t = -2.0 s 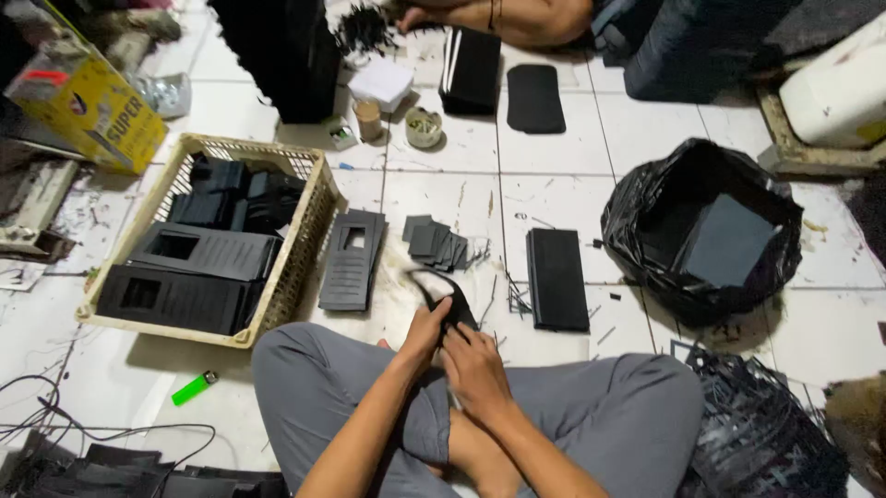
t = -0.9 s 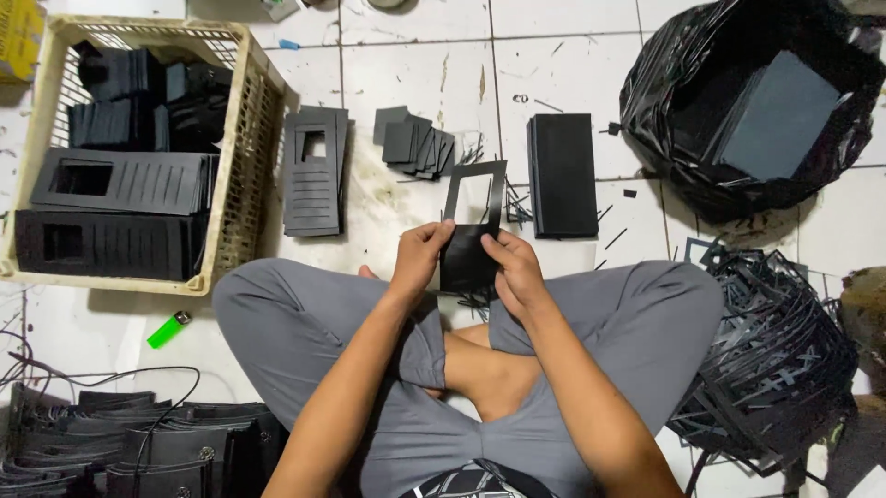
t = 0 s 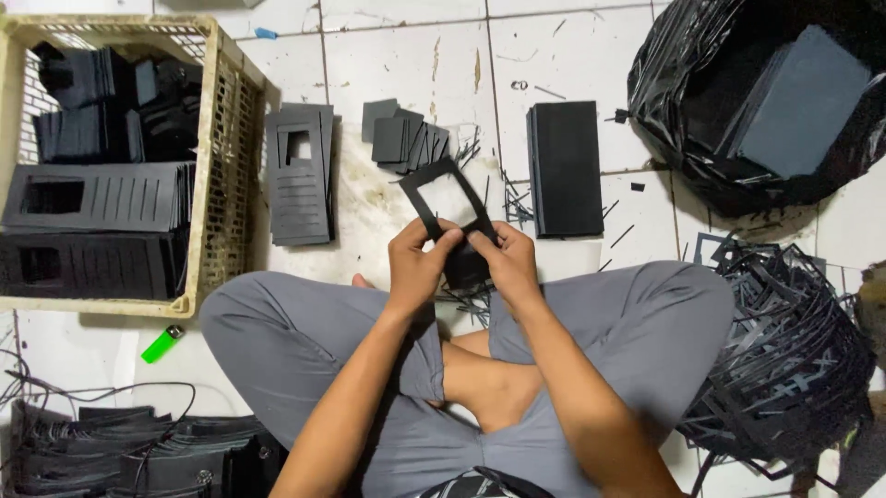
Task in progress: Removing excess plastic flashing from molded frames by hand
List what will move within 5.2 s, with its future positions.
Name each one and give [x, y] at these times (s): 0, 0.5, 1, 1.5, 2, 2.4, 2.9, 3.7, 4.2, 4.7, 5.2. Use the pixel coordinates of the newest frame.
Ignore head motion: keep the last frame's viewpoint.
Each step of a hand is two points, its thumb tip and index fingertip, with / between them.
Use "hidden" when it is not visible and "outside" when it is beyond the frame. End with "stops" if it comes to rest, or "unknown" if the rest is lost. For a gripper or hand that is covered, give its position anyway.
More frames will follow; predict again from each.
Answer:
left hand: [460, 235]/[458, 231] [453, 234]/[450, 234] [454, 236]/[449, 233] [459, 240]/[452, 238] [453, 230]/[447, 224] [463, 233]/[456, 235] [457, 235]/[452, 235] [467, 244]/[464, 253] [464, 235]/[457, 232] [458, 238]/[455, 233] [464, 242]/[462, 242]

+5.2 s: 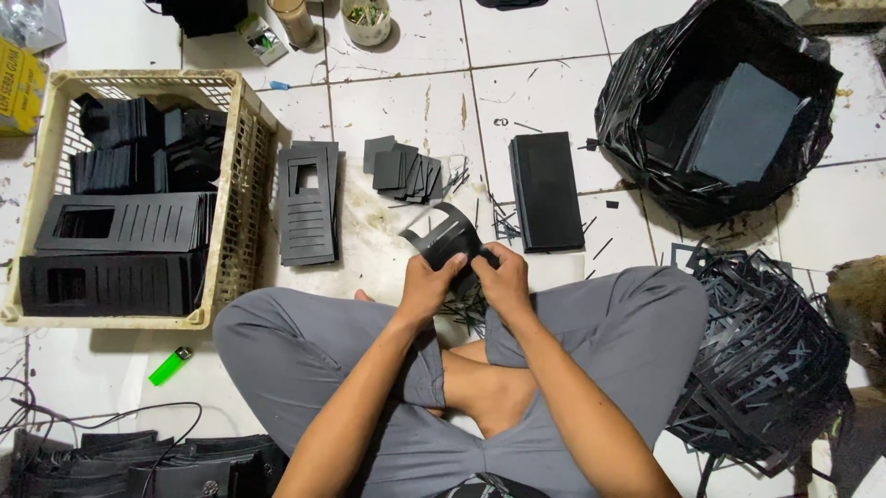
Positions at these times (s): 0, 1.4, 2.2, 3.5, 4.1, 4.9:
black slotted panel with window: [447, 239] [447, 239] [453, 242] [457, 257] stops
left hand: [464, 259]/[463, 260] [465, 241]/[460, 266] [466, 250]/[461, 249] [449, 266]/[456, 276] [444, 250]/[455, 246] [463, 265]/[462, 267]
right hand: [480, 261]/[473, 259] [479, 253]/[473, 249] [481, 253]/[482, 235] [475, 251]/[474, 251] [490, 246]/[489, 235] [474, 252]/[474, 248]

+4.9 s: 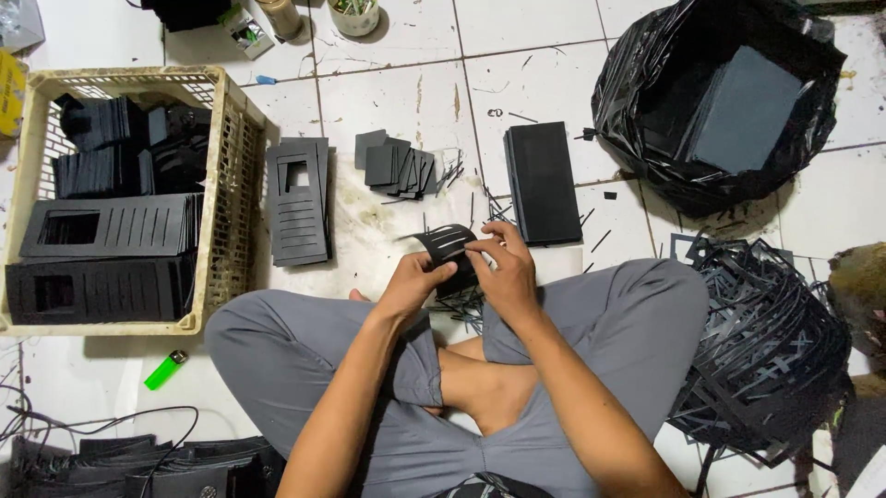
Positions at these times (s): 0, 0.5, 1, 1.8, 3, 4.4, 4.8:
black slotted panel with window: [450, 252] [451, 252] [445, 241] [458, 238] [451, 246] [440, 267] [412, 253]
left hand: [457, 266]/[457, 268] [448, 265]/[449, 273] [443, 255]/[446, 244] [447, 261]/[443, 232] [422, 242]/[429, 223] [429, 253]/[430, 237] [394, 239]/[392, 221]
right hand: [468, 252]/[468, 248] [491, 236]/[489, 234] [463, 254]/[459, 242] [471, 269]/[471, 262] [467, 278]/[464, 258] [473, 271]/[459, 231] [464, 274]/[450, 262]

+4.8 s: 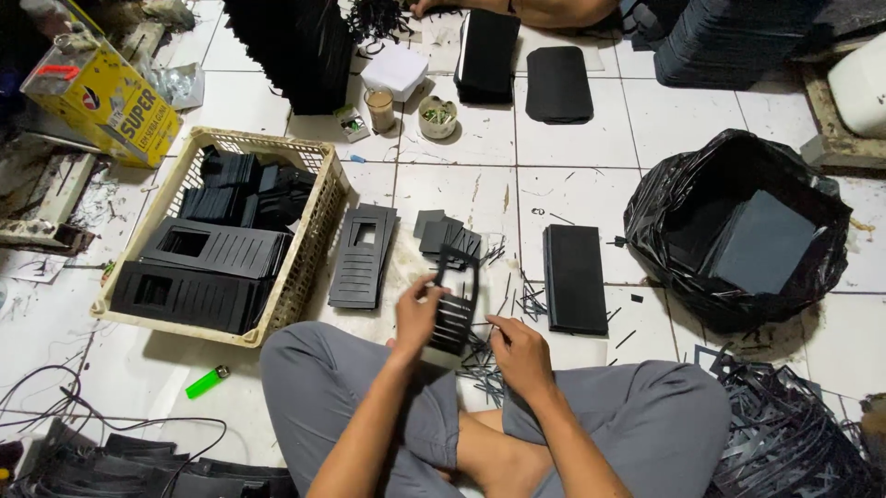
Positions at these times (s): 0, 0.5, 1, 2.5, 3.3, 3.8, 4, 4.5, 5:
black slotted panel with window: [451, 307] [361, 253] stops
black panel with window: hidden hidden hidden [565, 270] [570, 269] [577, 268] [577, 267] [569, 292] [486, 322]
small batch of black die-cut sheets: [574, 278] [574, 278] [574, 278] [574, 278] [567, 273] [570, 272] [571, 272] [562, 296] [482, 326]
small black rectangular cutouts: hidden hidden hidden hidden hidden hidden hidden [577, 263] [494, 301]
left hand: [439, 292]/[440, 277] [380, 270]/[344, 252] [373, 263]/[342, 238] [398, 263]/[390, 251] [505, 295]/[503, 285] [560, 276]/[551, 268] [558, 272]/[550, 254] [550, 302]/[546, 274] [472, 303]/[475, 302]
right hand: [496, 334]/[485, 321] [498, 325]/[489, 315] [502, 325]/[490, 313] [546, 314]/[585, 295] [579, 297]/[589, 298] [581, 294]/[600, 295] [612, 272]/[626, 276] [591, 251]/[598, 277] [494, 314]/[498, 299]

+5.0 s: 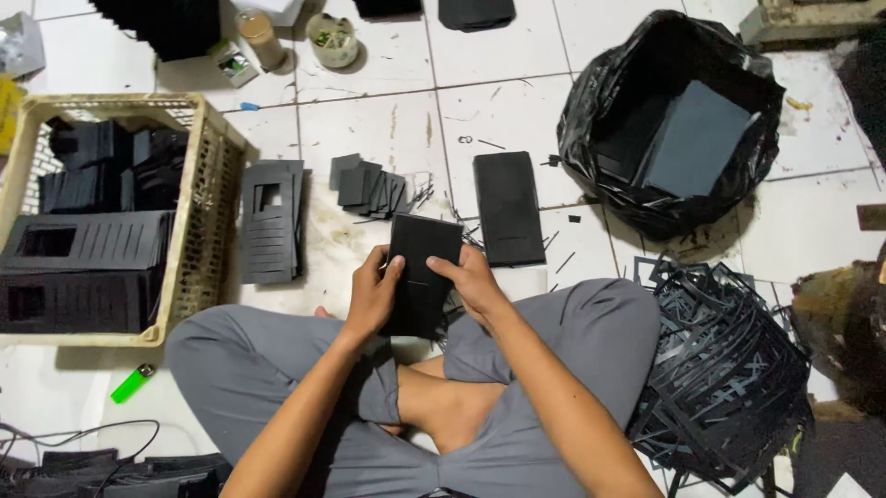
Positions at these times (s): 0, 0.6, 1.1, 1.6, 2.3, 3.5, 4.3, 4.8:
black panel with window: [419, 274] [420, 279] [426, 280] [430, 275] [447, 272] [518, 213] [509, 222] [407, 287]
small batch of black die-cut sheets: [419, 277] [415, 280] [422, 280] [427, 273] [449, 269] [527, 209] [497, 217] [497, 217]
small black rectangular cutouts: [424, 250] [421, 258] [418, 261] [335, 222] [318, 186] stops
left hand: [398, 258]/[405, 254] [387, 254]/[381, 228] [397, 252]/[405, 265] [315, 221]/[333, 234] [431, 274]/[435, 275] [496, 263]/[494, 245] [458, 266]/[458, 246] [387, 248]/[392, 248]
right hand: [426, 264]/[429, 247] [432, 250]/[429, 245] [447, 244]/[442, 244] [454, 242]/[446, 241] [463, 225]/[456, 224] [535, 222]/[534, 221] [528, 227]/[530, 211] [452, 276]/[441, 252]

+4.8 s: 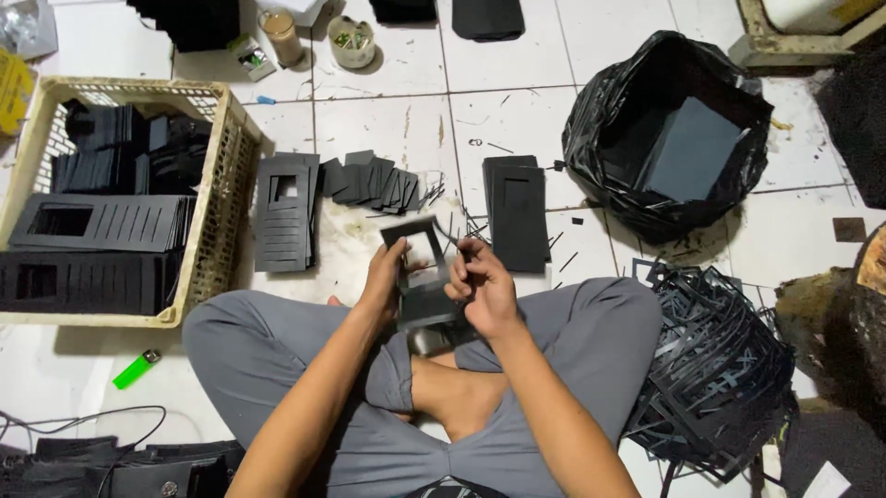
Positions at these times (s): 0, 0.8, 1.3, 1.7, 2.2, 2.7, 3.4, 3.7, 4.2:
black panel with window: [422, 277] [426, 284] [434, 292] [422, 299] [451, 270] [386, 233] [333, 239] [291, 227] [432, 246]
thin black border trim strip: hidden hidden [466, 234] [424, 242] [430, 231] [456, 265] [438, 279] [447, 288] [440, 323]
left hand: [403, 239]/[405, 240] [441, 249]/[438, 259] [451, 252]/[451, 251] [398, 238]/[419, 254] [432, 260]/[437, 271] [374, 234]/[381, 241] [309, 245]/[319, 244] [266, 238]/[278, 241] [407, 236]/[422, 246]
right hand: [469, 264]/[460, 241] [462, 247]/[455, 258] [472, 228]/[483, 215] [429, 261]/[430, 269] [478, 234]/[473, 238] [421, 276]/[426, 296] [410, 307]/[415, 330] [431, 319]/[443, 336] [453, 262]/[452, 255]

